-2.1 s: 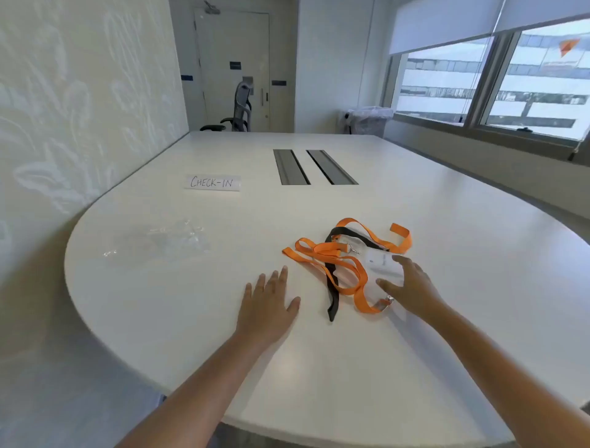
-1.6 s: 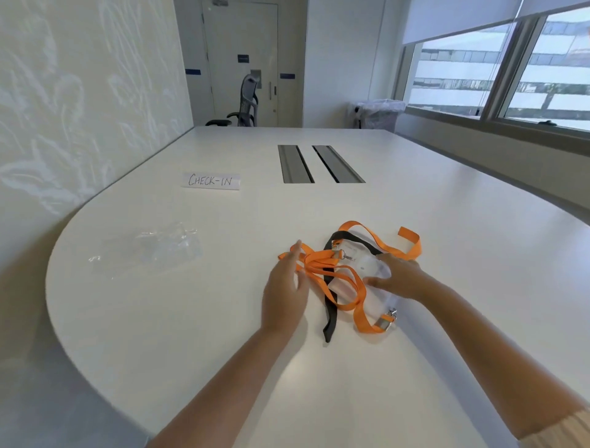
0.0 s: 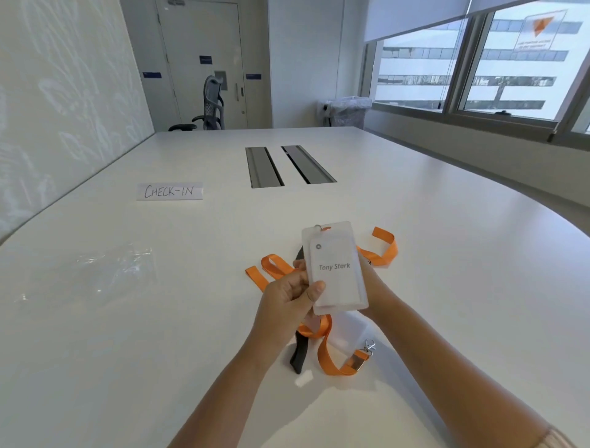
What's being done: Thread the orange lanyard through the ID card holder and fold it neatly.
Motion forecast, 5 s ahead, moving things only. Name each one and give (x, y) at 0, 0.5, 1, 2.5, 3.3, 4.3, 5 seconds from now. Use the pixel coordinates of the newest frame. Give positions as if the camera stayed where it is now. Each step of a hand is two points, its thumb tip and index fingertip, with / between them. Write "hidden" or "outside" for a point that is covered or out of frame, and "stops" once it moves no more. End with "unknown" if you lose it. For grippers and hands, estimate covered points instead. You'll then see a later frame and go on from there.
ID card holder with orange lanyard: (335, 268) (262, 246) (271, 254) (312, 269) (323, 276) (247, 246) (276, 253)
left hand: (323, 282)/(328, 271) (262, 257)/(267, 266) (269, 266)/(266, 270) (299, 278)/(310, 271) (310, 281)/(323, 271) (238, 256)/(247, 257) (266, 259)/(272, 263)
right hand: (310, 267)/(325, 268) (287, 286)/(288, 293) (290, 267)/(288, 273) (363, 236)/(362, 253) (332, 259)/(333, 270) (281, 282)/(280, 289) (308, 248)/(284, 256)

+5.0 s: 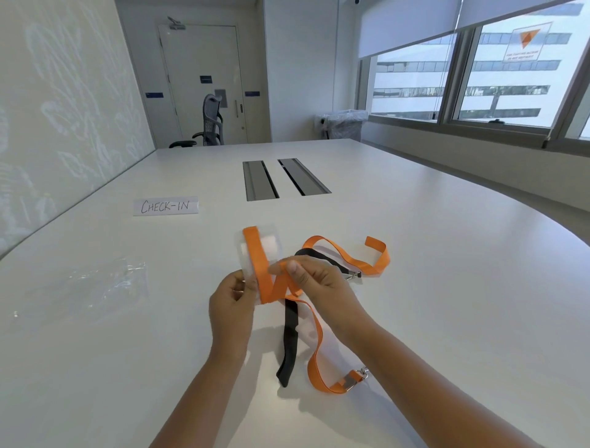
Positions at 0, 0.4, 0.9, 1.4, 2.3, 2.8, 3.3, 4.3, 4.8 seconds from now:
ID card holder with orange lanyard: (261, 264) (289, 277) (295, 278) (292, 273) (289, 276) (294, 277) (291, 281) (298, 291) (315, 294)
left hand: (253, 271)/(259, 274) (277, 278)/(268, 271) (283, 281)/(282, 271) (278, 285)/(275, 261) (278, 285)/(275, 265) (285, 289)/(280, 264) (274, 281)/(274, 266) (283, 289)/(298, 281) (303, 300)/(318, 294)
right hand: (291, 259)/(268, 267) (312, 247)/(300, 241) (311, 249)/(328, 235) (311, 250)/(310, 254) (308, 251)/(299, 248) (315, 247)/(308, 248) (308, 254)/(298, 253) (310, 251)/(315, 253) (317, 255)/(328, 261)

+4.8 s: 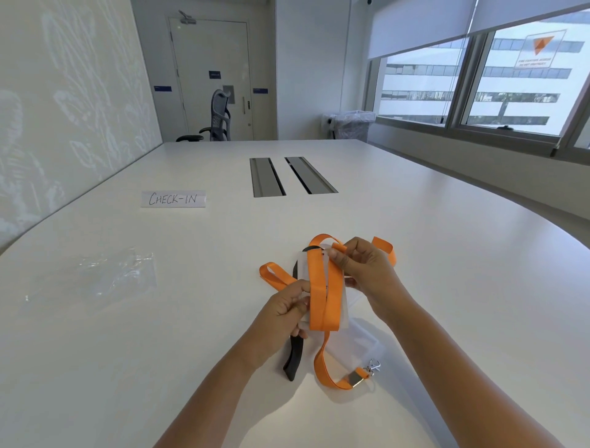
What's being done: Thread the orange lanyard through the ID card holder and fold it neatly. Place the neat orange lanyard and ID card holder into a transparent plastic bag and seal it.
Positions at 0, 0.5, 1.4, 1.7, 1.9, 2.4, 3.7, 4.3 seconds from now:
ID card holder with orange lanyard: (324, 290) (307, 304) (305, 308) (295, 309) (297, 312) (299, 314) (234, 338) (236, 348)
left hand: (311, 296)/(327, 291) (300, 281)/(301, 278) (292, 279)/(294, 278) (286, 277)/(280, 268) (285, 279)/(275, 268) (280, 274)/(276, 273) (216, 278)/(209, 286) (237, 283)/(234, 280)
right hand: (328, 252)/(338, 259) (307, 265)/(320, 273) (303, 263)/(296, 265) (295, 271)/(289, 272) (292, 275)/(287, 275) (295, 278)/(297, 268) (273, 322)/(272, 294) (278, 315)/(274, 290)

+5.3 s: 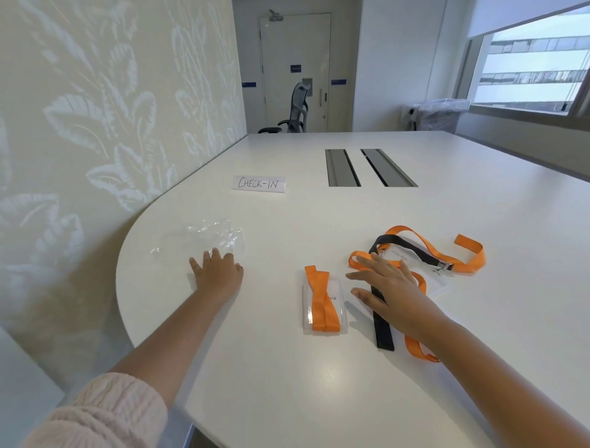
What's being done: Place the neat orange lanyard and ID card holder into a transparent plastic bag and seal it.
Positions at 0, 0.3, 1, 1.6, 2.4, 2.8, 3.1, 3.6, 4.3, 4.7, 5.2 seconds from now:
ID card holder with orange lanyard: (323, 302) (323, 302) (323, 302) (323, 302) (323, 302) (323, 302) (323, 302) (323, 302) (323, 302) (323, 302) (335, 293)
transparent plastic bag: (212, 244) (214, 244) (379, 246) (381, 247) (350, 254) (362, 271) (360, 273) (367, 269) (316, 256) (293, 257) (296, 260)
left hand: (233, 264)/(228, 261) (220, 262)/(216, 241) (325, 282)/(351, 266) (393, 295)/(351, 224) (363, 285)/(329, 219) (376, 307)/(351, 231) (373, 307)/(352, 233) (375, 313)/(362, 232) (323, 274)/(301, 222) (297, 278)/(287, 222) (311, 284)/(291, 229)
right hand: (351, 290)/(344, 272) (350, 291)/(342, 273) (412, 233)/(386, 238) (388, 240)/(374, 240) (369, 250)/(361, 236) (362, 256)/(358, 250) (360, 268)/(351, 255) (363, 271)/(361, 252) (369, 254)/(363, 250) (309, 346)/(301, 305) (324, 321)/(353, 268)

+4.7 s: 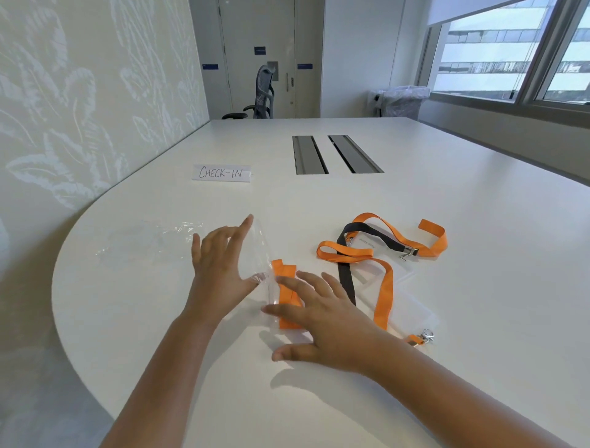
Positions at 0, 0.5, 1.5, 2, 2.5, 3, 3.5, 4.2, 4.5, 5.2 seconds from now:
ID card holder with orange lanyard: (287, 295) (299, 291) (326, 247) (345, 234) (366, 226) (361, 230) (356, 233) (352, 233) (347, 235) (331, 257)
transparent plastic bag: (257, 251) (261, 254) (251, 252) (277, 261) (263, 273) (255, 251) (263, 243) (286, 251) (309, 261) (297, 241)
left hand: (263, 273)/(248, 215) (278, 279)/(253, 222) (273, 269)/(245, 222) (294, 289)/(276, 231) (264, 266)/(266, 234) (291, 269)/(269, 255) (284, 255)/(269, 256) (278, 248)/(276, 257) (305, 265)/(309, 269) (291, 244)/(293, 247)
right hand: (275, 348)/(267, 303) (292, 318)/(321, 260) (335, 253)/(360, 214) (374, 226)/(373, 204) (402, 214)/(399, 195) (392, 218)/(395, 199) (387, 224)/(387, 202) (389, 226)/(383, 205) (385, 231)/(376, 208) (350, 253)/(353, 224)

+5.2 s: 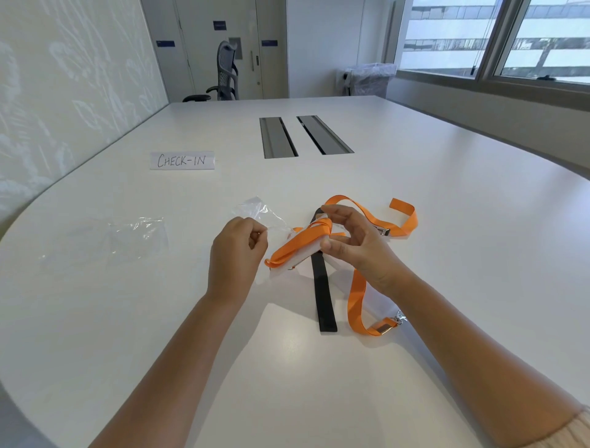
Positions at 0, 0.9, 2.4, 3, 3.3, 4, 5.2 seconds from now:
ID card holder with orange lanyard: (299, 247) (296, 250) (272, 272) (272, 273) (270, 270) (265, 263) (270, 259)
transparent plastic bag: (265, 231) (271, 256) (271, 251) (269, 255) (269, 255) (263, 256) (270, 260)
left hand: (258, 234)/(260, 237) (263, 238)/(268, 240) (253, 254)/(246, 259) (255, 256)/(253, 256) (252, 255)/(254, 251) (247, 263)/(249, 263) (260, 261)/(260, 263)
right hand: (319, 240)/(322, 208) (304, 263)/(308, 237) (280, 300)/(267, 279) (276, 290)/(270, 271) (272, 283)/(269, 254) (279, 283)/(276, 269) (283, 259)/(291, 259)

